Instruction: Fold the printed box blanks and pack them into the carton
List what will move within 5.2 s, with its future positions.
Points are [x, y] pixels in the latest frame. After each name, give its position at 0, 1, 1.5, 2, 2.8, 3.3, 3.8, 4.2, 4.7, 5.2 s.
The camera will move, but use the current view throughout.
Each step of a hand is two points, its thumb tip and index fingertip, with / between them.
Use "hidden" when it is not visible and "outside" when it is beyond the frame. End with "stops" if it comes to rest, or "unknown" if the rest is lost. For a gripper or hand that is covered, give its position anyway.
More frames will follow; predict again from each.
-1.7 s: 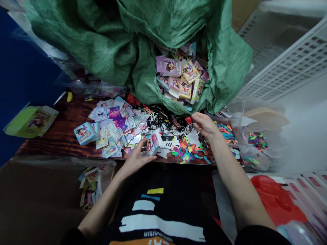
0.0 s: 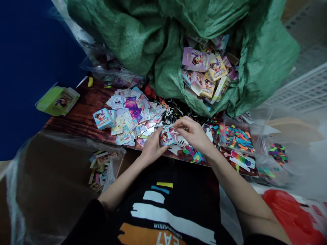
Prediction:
light blue printed box: [167, 137] [168, 137] [168, 134] [174, 132] [175, 133] [175, 134] [182, 138] [182, 142] [184, 143] [185, 147]
left hand: [168, 145]/[164, 128] [169, 146]/[165, 130] [168, 142]/[163, 127] [172, 140]/[170, 126] [173, 140]/[172, 127] [181, 144]/[168, 125] [178, 144]/[173, 128] [179, 146]/[177, 129] [179, 146]/[181, 133] [181, 149]/[182, 137]
right hand: [177, 130]/[173, 131] [186, 126]/[182, 128] [177, 124]/[172, 123] [181, 132]/[180, 135] [182, 130]/[179, 131] [184, 136]/[181, 131] [191, 131]/[185, 130] [189, 134]/[183, 132] [195, 136]/[191, 133] [192, 138]/[190, 134]

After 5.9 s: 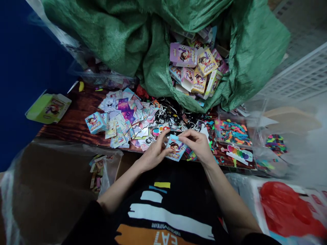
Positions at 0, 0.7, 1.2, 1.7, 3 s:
light blue printed box: [175, 148] [175, 153] [169, 152] [102, 119] [105, 110]
left hand: [172, 149]/[170, 130] [171, 154]/[175, 136] [168, 151]/[171, 138] [101, 118]/[91, 107] [165, 115]/[159, 99]
right hand: [178, 138]/[180, 141] [178, 145]/[178, 150] [175, 147]/[173, 143] [167, 147]/[164, 146] [208, 92]/[216, 82]

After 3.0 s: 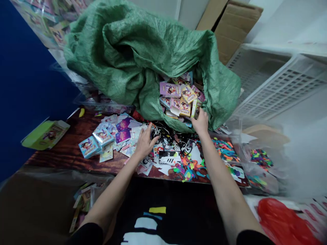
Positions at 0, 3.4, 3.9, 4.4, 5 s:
yellow-green printed box: [196, 109] [148, 132] [141, 136] [139, 139] [120, 150]
white sneaker-shaped sticker: [169, 159] [169, 159] [169, 159] [169, 159] [181, 150]
left hand: [158, 136]/[152, 123] [145, 139]/[146, 129] [138, 140]/[139, 132] [134, 141]/[140, 136] [114, 149]/[122, 146]

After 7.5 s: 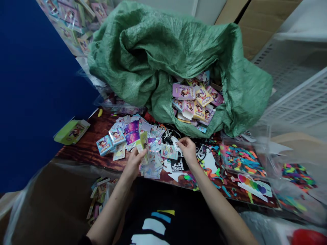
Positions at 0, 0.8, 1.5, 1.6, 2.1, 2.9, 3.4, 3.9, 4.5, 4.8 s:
yellow-green printed box: [143, 144] [154, 150] [156, 155] [160, 154] [165, 155] [170, 150] [176, 164] [177, 165] [171, 163] [170, 163]
white sneaker-shaped sticker: [176, 144] [176, 139] [166, 150] [169, 144] [174, 153] hidden hidden hidden hidden hidden
pastel picture card: [169, 152] [165, 143] [167, 146] [171, 141] [175, 149] hidden hidden hidden hidden hidden
small turquoise trinket: hidden hidden hidden hidden hidden hidden [197, 163] [205, 160] [176, 156] hidden
left hand: [147, 149]/[146, 145] [155, 153]/[156, 148] [161, 164]/[158, 152] [163, 165]/[158, 150] [164, 163]/[163, 149] [172, 161]/[166, 145] [180, 176]/[175, 158] [177, 176]/[174, 157] [173, 172]/[170, 156] [170, 172]/[169, 158]
right hand: [176, 141]/[179, 142] [178, 140]/[181, 139] [168, 145]/[170, 147] [175, 142]/[177, 146] [177, 148]/[177, 151] [201, 168]/[202, 171] [200, 163]/[200, 166] [203, 160]/[204, 161] [176, 160]/[172, 162] [176, 168]/[172, 168]

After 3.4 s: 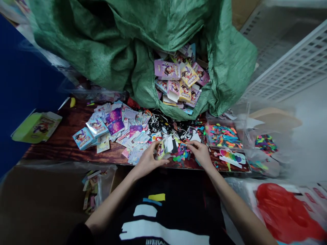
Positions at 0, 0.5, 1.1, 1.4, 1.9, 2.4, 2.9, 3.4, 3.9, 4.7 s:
yellow-green printed box: [163, 148] [164, 148] [158, 147] [157, 148] [152, 141] [144, 139] [143, 145] [136, 140] stops
small turquoise trinket: [184, 144] [191, 140] [162, 140] hidden hidden hidden hidden hidden hidden hidden
left hand: [167, 159]/[162, 142] [165, 158]/[161, 141] [161, 156]/[157, 141] [158, 156]/[156, 143] [152, 150]/[147, 136] [148, 148]/[140, 135] [146, 152]/[140, 137] [143, 149]/[134, 136] stops
right hand: [187, 144]/[187, 146] [189, 140]/[190, 141] [162, 144]/[158, 147] [163, 151]/[159, 152] [177, 125]/[176, 128] [179, 125]/[182, 128] [169, 129]/[168, 127] [159, 130]/[157, 132] [154, 129]/[153, 130] [150, 131]/[149, 130]

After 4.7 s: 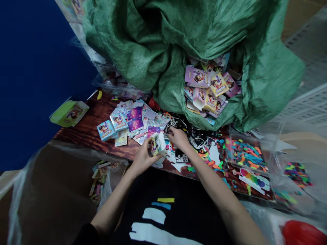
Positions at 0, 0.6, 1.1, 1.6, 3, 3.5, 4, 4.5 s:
yellow-green printed box: [156, 144] [162, 146] [167, 147] [168, 152] [176, 154] [176, 139] [176, 150] [173, 150]
thin cord bracelet: [170, 132] [188, 140] [189, 139] [195, 140] [188, 148] [191, 148] [188, 148] [181, 145]
left hand: [162, 154]/[155, 139] [167, 155]/[161, 140] [169, 158]/[164, 140] [171, 162]/[166, 144] [183, 169]/[182, 147] [182, 154]/[176, 136] [178, 159]/[176, 142] [174, 159]/[173, 143]
right hand: [169, 135]/[168, 134] [187, 133]/[188, 136] [185, 137]/[191, 139] [196, 139]/[195, 137] [187, 151]/[186, 149] [191, 149]/[187, 142] [186, 151]/[184, 145] [181, 152]/[176, 146]

